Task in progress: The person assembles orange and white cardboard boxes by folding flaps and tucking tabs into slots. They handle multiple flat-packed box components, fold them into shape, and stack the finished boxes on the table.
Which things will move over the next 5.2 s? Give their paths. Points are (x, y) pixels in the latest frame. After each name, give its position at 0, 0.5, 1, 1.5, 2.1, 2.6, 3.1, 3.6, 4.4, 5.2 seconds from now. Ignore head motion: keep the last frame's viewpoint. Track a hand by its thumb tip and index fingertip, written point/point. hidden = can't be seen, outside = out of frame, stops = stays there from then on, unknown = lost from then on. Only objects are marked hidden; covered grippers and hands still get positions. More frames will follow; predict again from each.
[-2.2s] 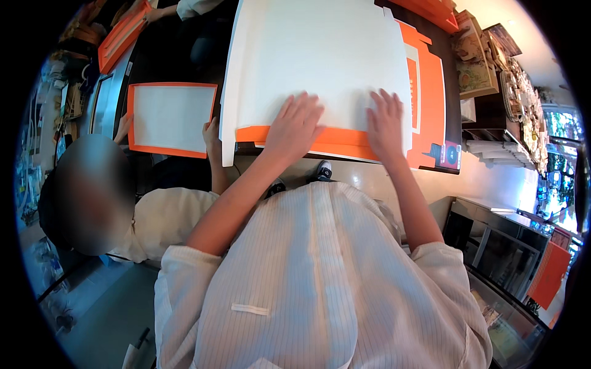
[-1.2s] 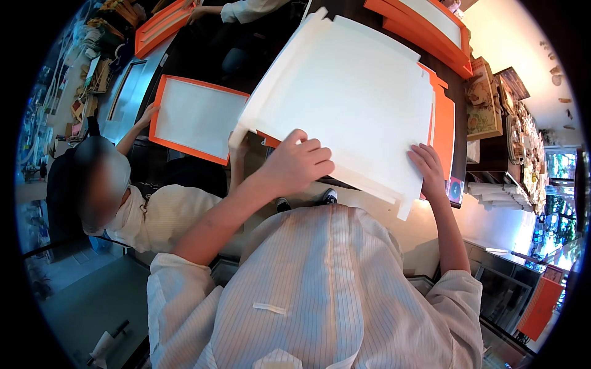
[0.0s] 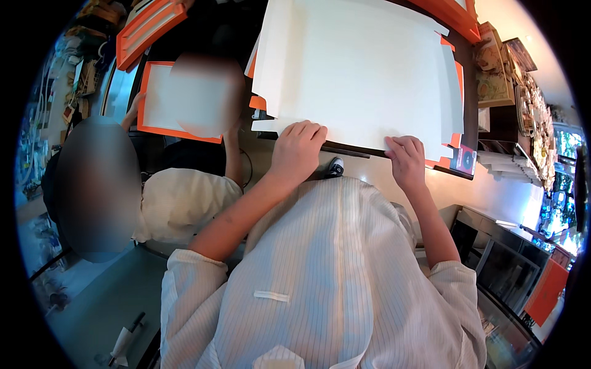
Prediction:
orange and white cardboard box blank: (353, 74) (350, 53) (350, 57) (360, 63) (363, 59) (358, 67) (364, 67) (357, 74) (354, 70) (344, 63)
left hand: (317, 139)/(324, 130) (320, 113)/(322, 110) (357, 98)/(350, 71) (338, 98)/(334, 77) (350, 116)/(353, 100) (345, 133)/(349, 116) (340, 131)/(341, 115) (322, 141)/(317, 123) (320, 134)/(321, 132) (296, 126)/(288, 121)
right hand: (388, 152)/(388, 140) (398, 120)/(397, 118) (375, 98)/(388, 77) (399, 100)/(412, 87) (381, 112)/(382, 106) (402, 126)/(401, 117) (394, 151)/(401, 131) (398, 154)/(409, 136) (380, 140)/(386, 128) (380, 121)/(386, 120)

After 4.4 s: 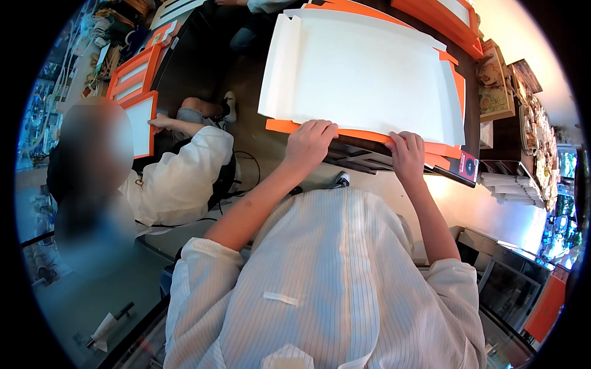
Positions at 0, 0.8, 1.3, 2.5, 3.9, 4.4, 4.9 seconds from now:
orange and white cardboard box blank: (365, 76) (356, 69) (350, 66) (373, 69) (362, 68) (359, 73) (345, 64)
left hand: (331, 132)/(332, 130) (309, 122)/(303, 117) (279, 121)/(269, 113) (287, 120)/(284, 115) (303, 136)/(313, 117) (310, 136)/(310, 122) (323, 109)/(318, 109)
right hand: (387, 143)/(393, 132) (387, 125)/(392, 125) (381, 127)/(387, 117) (423, 137)/(429, 124) (408, 155)/(417, 130) (405, 140)/(406, 128) (412, 114)/(414, 115)

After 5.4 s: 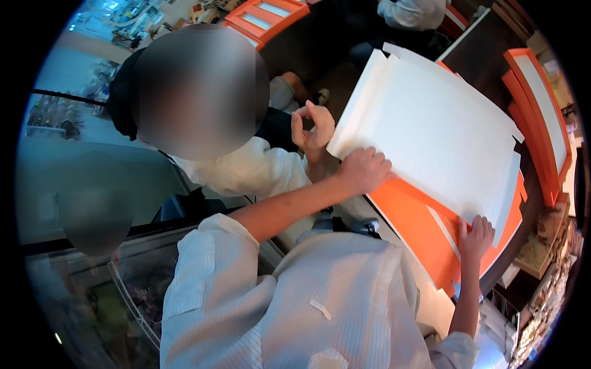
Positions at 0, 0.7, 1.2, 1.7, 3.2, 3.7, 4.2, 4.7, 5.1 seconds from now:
orange and white cardboard box blank: (429, 134) (447, 149) (454, 164) (439, 154) (434, 149) (444, 148) (448, 146) (440, 159) (443, 153)
left hand: (390, 176)/(378, 168) (363, 167)/(362, 164) (365, 169)/(364, 167) (376, 177)/(376, 175) (415, 173)/(411, 158) (415, 170)/(421, 142) (413, 191)/(425, 173) (405, 203)/(417, 189) (381, 179)/(396, 177)
right hand: (460, 217)/(472, 228) (461, 226)/(471, 227) (467, 238)/(476, 229) (472, 239)/(476, 237) (451, 196)/(458, 204) (440, 182)/(464, 171) (447, 213)/(454, 195) (446, 229)/(454, 217) (463, 256)/(462, 242)

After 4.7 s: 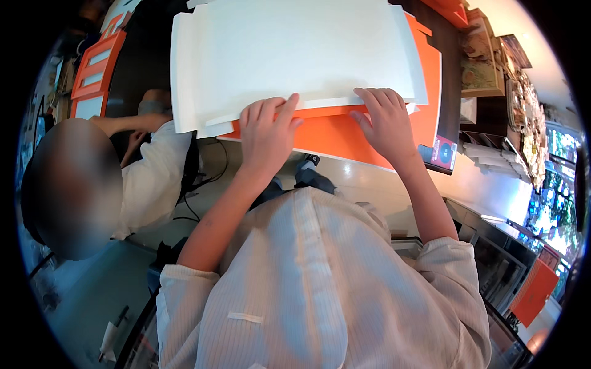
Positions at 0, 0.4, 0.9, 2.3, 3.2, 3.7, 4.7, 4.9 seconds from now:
orange and white cardboard box blank: (297, 54) (296, 46) (306, 47) (283, 53) (277, 47) (274, 48) (277, 37) (281, 31)
left hand: (296, 120)/(295, 98) (254, 118)/(265, 105) (247, 115)/(255, 100) (286, 139)/(280, 131) (282, 138)/(254, 123) (276, 138)/(275, 125) (291, 133)/(285, 117) (289, 125)/(280, 106)
right hand: (361, 111)/(360, 94) (403, 124)/(390, 111) (372, 161)/(368, 142) (329, 133)/(321, 129) (312, 131)/(311, 119) (317, 123)/(316, 117) (307, 121)/(304, 103) (302, 108)/(298, 88)

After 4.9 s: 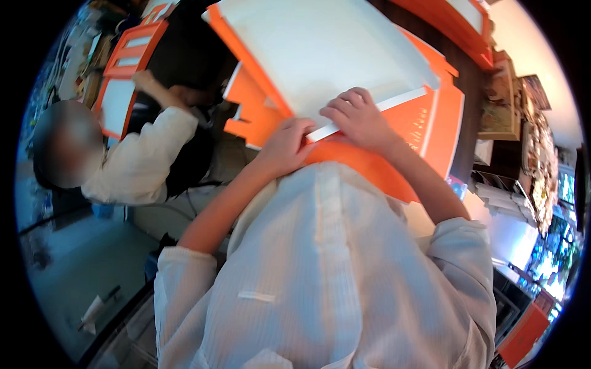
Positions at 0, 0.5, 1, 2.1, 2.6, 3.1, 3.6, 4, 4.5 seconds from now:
orange and white cardboard box blank: (319, 57) (336, 53) (341, 53) (341, 52) (349, 45) (381, 40) (371, 36) (357, 36) (333, 17)
left hand: (313, 147)/(308, 128) (291, 151)/(289, 140) (291, 156)/(290, 144) (245, 136)/(248, 121) (240, 115)/(240, 103) (251, 111)/(247, 96) (261, 107)/(259, 95) (256, 104)/(254, 93) (263, 96)/(262, 71)
right hand: (328, 133)/(328, 114) (421, 93)/(418, 84) (422, 94)/(414, 79) (416, 109)/(418, 70) (420, 110)/(425, 92) (427, 99)/(449, 80) (430, 94)/(428, 84) (420, 98)/(421, 91) (446, 80)/(448, 64)

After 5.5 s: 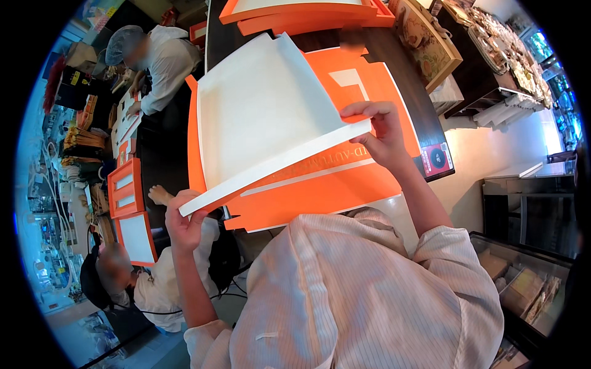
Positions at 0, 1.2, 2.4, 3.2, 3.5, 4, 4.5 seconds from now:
orange and white cardboard box blank: (263, 115) (261, 142) (254, 130) (251, 126) (254, 124) (256, 128) (254, 132)
left hand: (205, 209)/(195, 199) (247, 210)/(236, 202) (248, 208)/(239, 208) (236, 196)/(233, 204) (241, 189)/(229, 192) (255, 201)/(249, 198) (279, 191)/(278, 188)
right hand: (349, 139)/(362, 117) (342, 161)/(340, 153) (340, 156)/(345, 152) (330, 147)/(342, 154) (330, 147)/(334, 142) (332, 146)/(336, 141) (333, 160)/(329, 159)

